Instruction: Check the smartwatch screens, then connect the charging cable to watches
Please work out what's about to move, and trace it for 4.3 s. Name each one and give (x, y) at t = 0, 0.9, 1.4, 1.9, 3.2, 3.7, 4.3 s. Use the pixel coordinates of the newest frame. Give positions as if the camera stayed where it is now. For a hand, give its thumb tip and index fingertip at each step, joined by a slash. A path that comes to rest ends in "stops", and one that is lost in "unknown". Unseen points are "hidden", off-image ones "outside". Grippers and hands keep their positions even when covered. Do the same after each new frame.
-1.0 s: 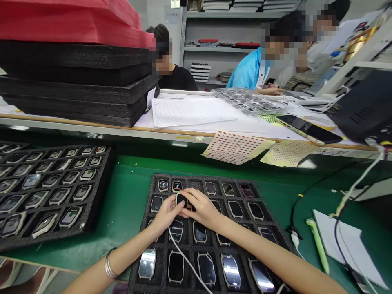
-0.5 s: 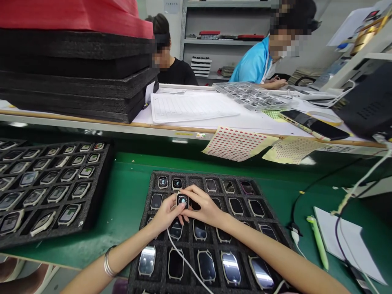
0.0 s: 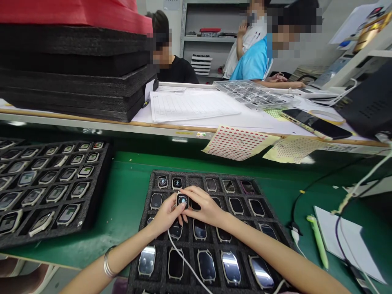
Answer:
silver smartwatch: (183, 201) (183, 201) (183, 200) (197, 182) stops
silver smartwatch: (211, 185) (211, 185) (211, 185) hidden (196, 208) stops
white charging cable with black puck: (184, 258) (184, 259) (184, 259) (188, 260) (192, 270) stops
left hand: (187, 202)/(188, 196) (187, 202)/(188, 196) (188, 201)/(188, 197) (189, 202)/(185, 198) (203, 211)/(201, 205) stops
right hand: (183, 208)/(179, 192) (183, 208)/(180, 193) (183, 209)/(180, 193) (198, 187)/(194, 174) (196, 215)/(190, 201) stops

